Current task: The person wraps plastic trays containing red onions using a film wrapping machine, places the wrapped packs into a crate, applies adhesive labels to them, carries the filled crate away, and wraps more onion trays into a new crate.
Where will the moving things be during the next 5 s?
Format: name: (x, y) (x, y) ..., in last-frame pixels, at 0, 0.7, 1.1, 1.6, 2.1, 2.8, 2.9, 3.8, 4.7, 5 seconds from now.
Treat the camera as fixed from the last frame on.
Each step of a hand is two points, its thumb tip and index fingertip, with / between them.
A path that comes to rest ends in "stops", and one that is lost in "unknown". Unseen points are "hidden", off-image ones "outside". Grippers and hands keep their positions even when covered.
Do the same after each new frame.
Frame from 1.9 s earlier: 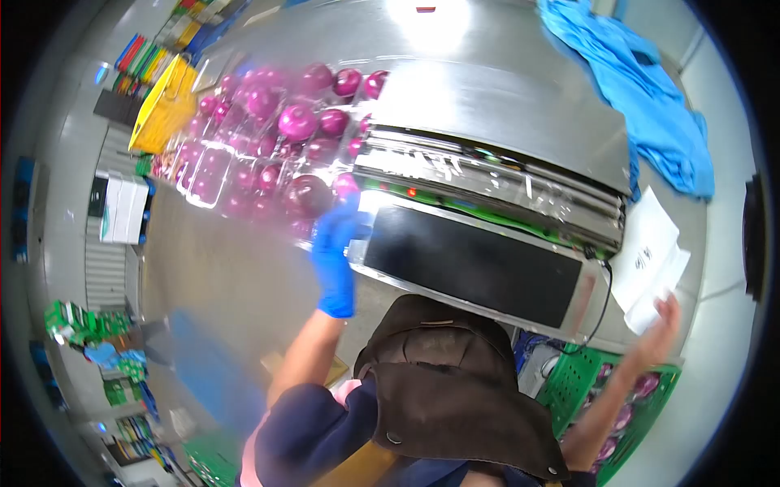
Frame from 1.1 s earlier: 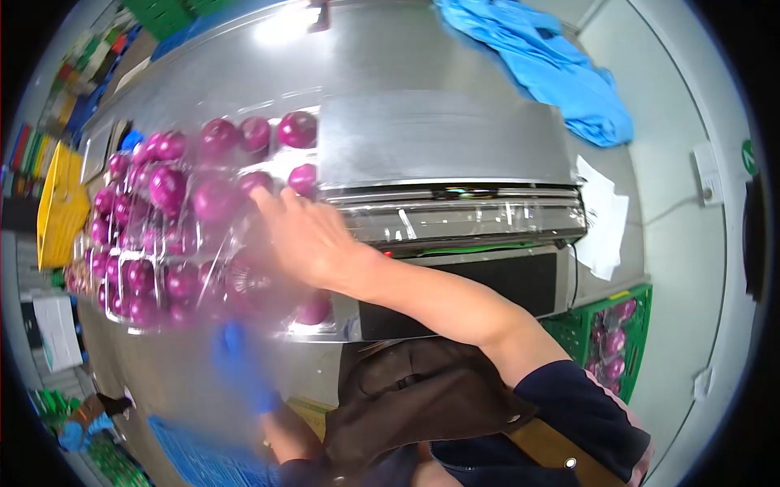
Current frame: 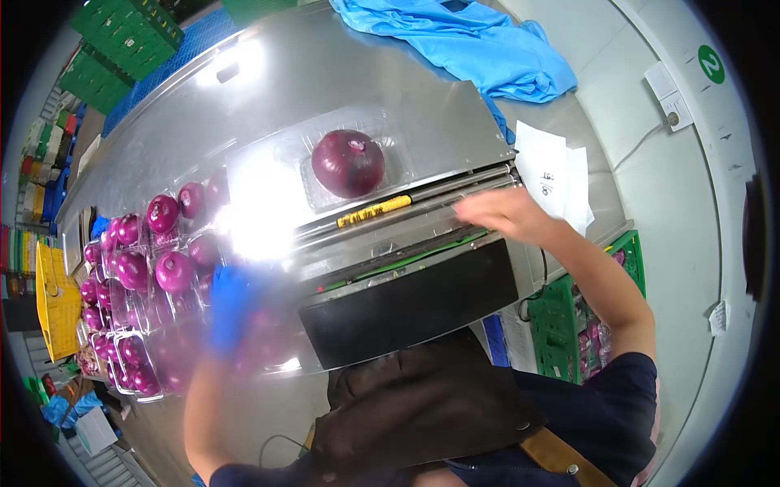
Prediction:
clear tray with dark red onion: (347, 163) (353, 202) (388, 307) (414, 368) (448, 415) (599, 316) (595, 305) hidden hidden hidden
clear tray with red onion: (132, 270) (132, 270) (132, 270) (132, 270) (132, 270) (132, 270) (132, 270) (132, 270) (131, 280) (183, 233)
left hand: (262, 286)/(276, 266) (265, 188)/(284, 207) (322, 303)/(316, 301) (320, 372)/(317, 380) (415, 341)/(427, 325) (552, 335)/(557, 340) (550, 336)/(554, 341) (170, 370)/(165, 355) (140, 323)/(124, 316) (161, 266)/(150, 243)
right hand: (475, 216)/(461, 209) (395, 140)/(416, 171) (428, 275)/(438, 272) (487, 322)/(493, 334) (433, 396)/(434, 391) (631, 309)/(616, 302) (623, 303)/(609, 297) (571, 201)/(566, 190) (132, 252)/(123, 244) (221, 208)/(186, 203)

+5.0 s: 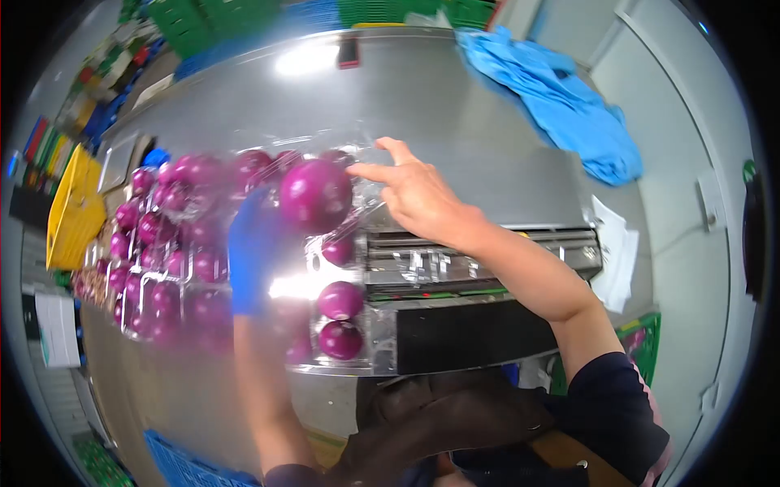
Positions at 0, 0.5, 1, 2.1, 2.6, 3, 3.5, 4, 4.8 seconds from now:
clear tray with red onion: (316, 195) (485, 183) (476, 186) (488, 327) (462, 374) (452, 396) (540, 423) (624, 407) (595, 380)
left hand: (273, 219)/(263, 190) (451, 188)/(450, 173) (405, 262)/(438, 249) (446, 311)/(438, 312) (386, 357)/(385, 362) (442, 375)/(444, 370) (577, 380)/(580, 371) (624, 388)/(637, 381) (604, 360)/(619, 358)
right hand: (396, 187)/(357, 166) (545, 213)/(534, 189) (558, 259)/(547, 251) (546, 291)/(545, 305) (558, 326)/(560, 345) (486, 375)/(485, 381) (610, 379)/(604, 355) (645, 409)/(636, 400) (617, 381)/(603, 383)

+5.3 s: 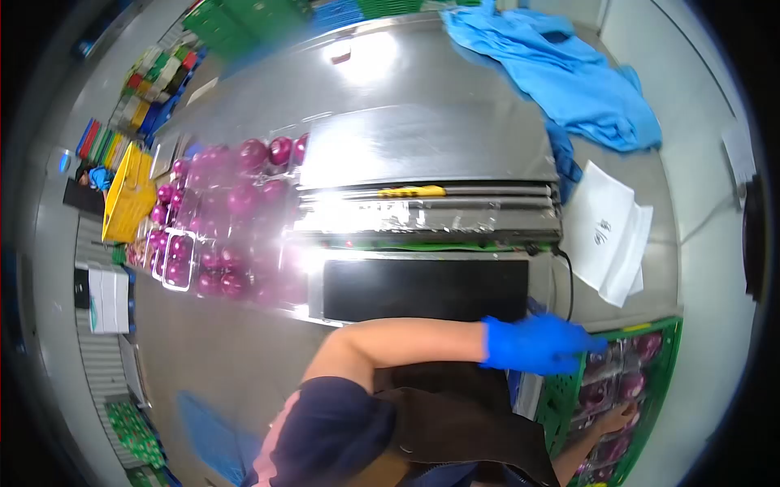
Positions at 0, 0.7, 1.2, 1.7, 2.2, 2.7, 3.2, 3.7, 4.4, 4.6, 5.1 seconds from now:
clear tray with bright purple onion: (244, 197) (240, 198) (237, 173) (414, 135) (414, 141) (414, 141) (401, 268) (408, 304) (419, 418) (444, 422) (566, 450)
left hand: (570, 367)/(599, 346) (218, 218)/(220, 219) (211, 187)/(208, 189) (369, 121)/(375, 118) (313, 204)/(339, 196) (341, 108)/(341, 94) (325, 235)/(330, 255) (311, 268)/(316, 290) (406, 311)/(424, 309) (468, 356)/(480, 357) (582, 427)/(598, 417)
right hand: (631, 401)/(634, 403) (252, 171)/(253, 169) (254, 154)/(252, 138) (443, 153)/(454, 123) (481, 215)/(463, 200) (438, 80)/(459, 86) (433, 234)/(443, 257) (481, 272)/(486, 300) (394, 382)/(386, 377) (491, 373)/(482, 366) (610, 456)/(599, 443)

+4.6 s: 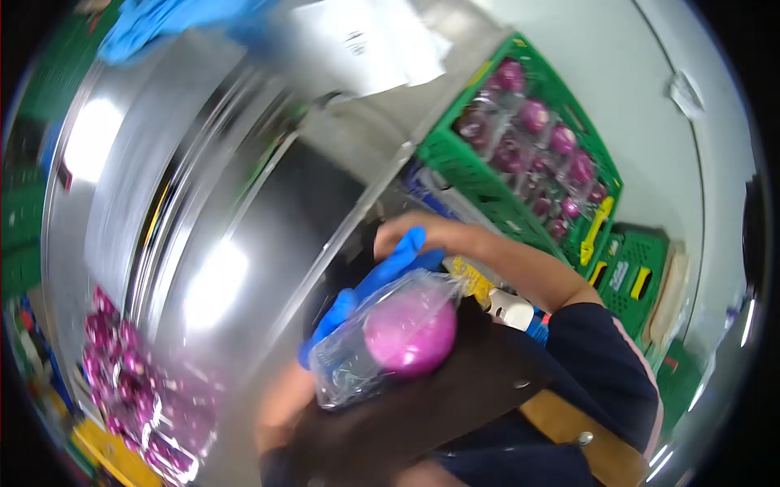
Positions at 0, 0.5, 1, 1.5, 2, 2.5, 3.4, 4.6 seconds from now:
clear tray with bright purple onion: (405, 331) (546, 215) (539, 201) (533, 196) (537, 193) hidden hidden hidden
clear tray with red onion: (97, 329) (97, 329) (97, 329) (97, 329) (97, 329) (97, 329) (102, 337) (107, 212)
left hand: (340, 267)/(358, 250) (529, 192)/(533, 168) (528, 187)/(531, 159) (523, 188)/(523, 160) (175, 199)/(170, 146) (109, 339)/(114, 338) (118, 358)/(120, 352) (96, 244)/(105, 240)
right hand: (383, 251)/(374, 252) (587, 181)/(562, 182) (566, 172)/(561, 193) (561, 170)/(546, 186) (579, 160)/(572, 159) (84, 252)/(85, 250) (85, 317)/(76, 306) (132, 168)/(118, 164)

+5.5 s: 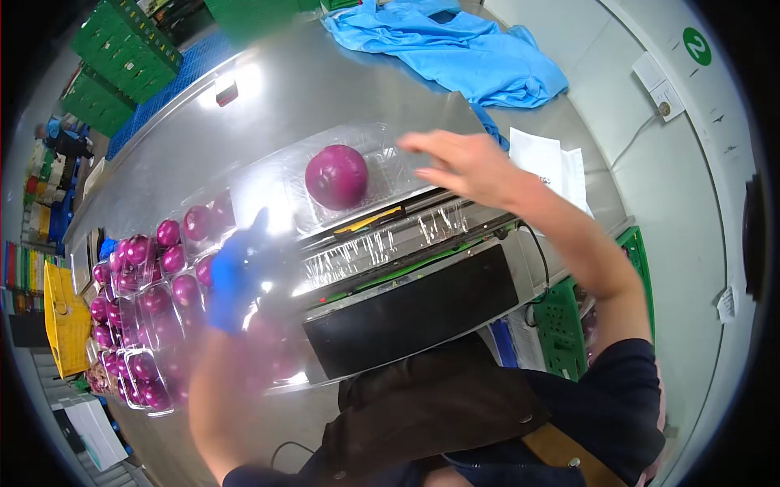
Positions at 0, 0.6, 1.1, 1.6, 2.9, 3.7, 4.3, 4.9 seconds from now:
clear tray with red onion: (336, 177) (336, 177) (339, 227) (379, 317) (434, 400) (596, 388) (594, 387) hidden
left hand: (277, 256)/(271, 216) (149, 266)/(157, 236) (264, 217)/(281, 230) (314, 317)/(321, 319) (458, 354)/(448, 337) (576, 364)/(578, 347) (409, 295)/(414, 271) (123, 274)/(121, 285)
right hand: (428, 176)/(403, 147) (509, 109)/(496, 101) (407, 155)/(415, 181) (449, 262)/(454, 258) (533, 356)/(501, 353) (620, 381)/(608, 390) (627, 364)/(621, 363) (436, 148)/(425, 136)

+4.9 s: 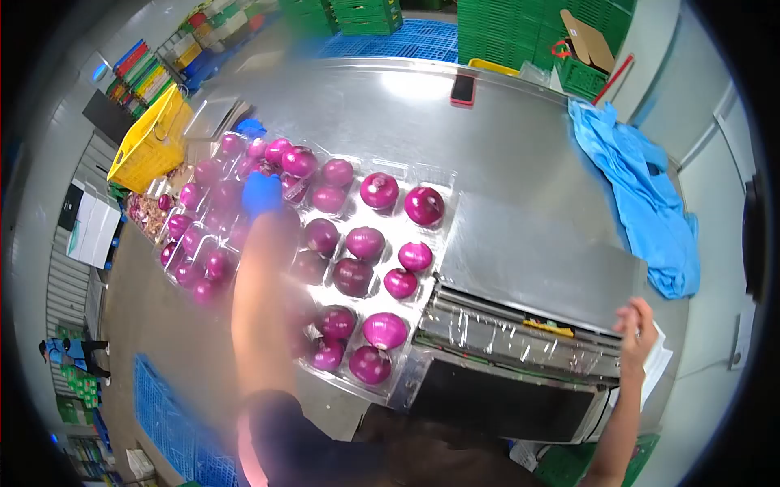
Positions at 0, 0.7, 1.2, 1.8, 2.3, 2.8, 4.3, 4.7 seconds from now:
clear tray with red onion: (299, 162) (298, 161) (450, 190) (594, 295) (594, 295) (594, 295) (473, 451) (464, 480)
left hand: (276, 174)/(262, 179) (277, 191)/(264, 183) (390, 205)/(382, 178) (473, 303)/(506, 283) (454, 340)/(462, 334) (464, 344)/(472, 333) (404, 413)/(395, 410) (466, 453)/(471, 445)
right hand: (633, 313)/(632, 300) (321, 159)/(324, 156) (487, 212)/(495, 204) (615, 350)/(620, 330) (666, 394)/(668, 388) (633, 370)/(626, 369) (554, 442)/(552, 454) (498, 454)/(490, 461)

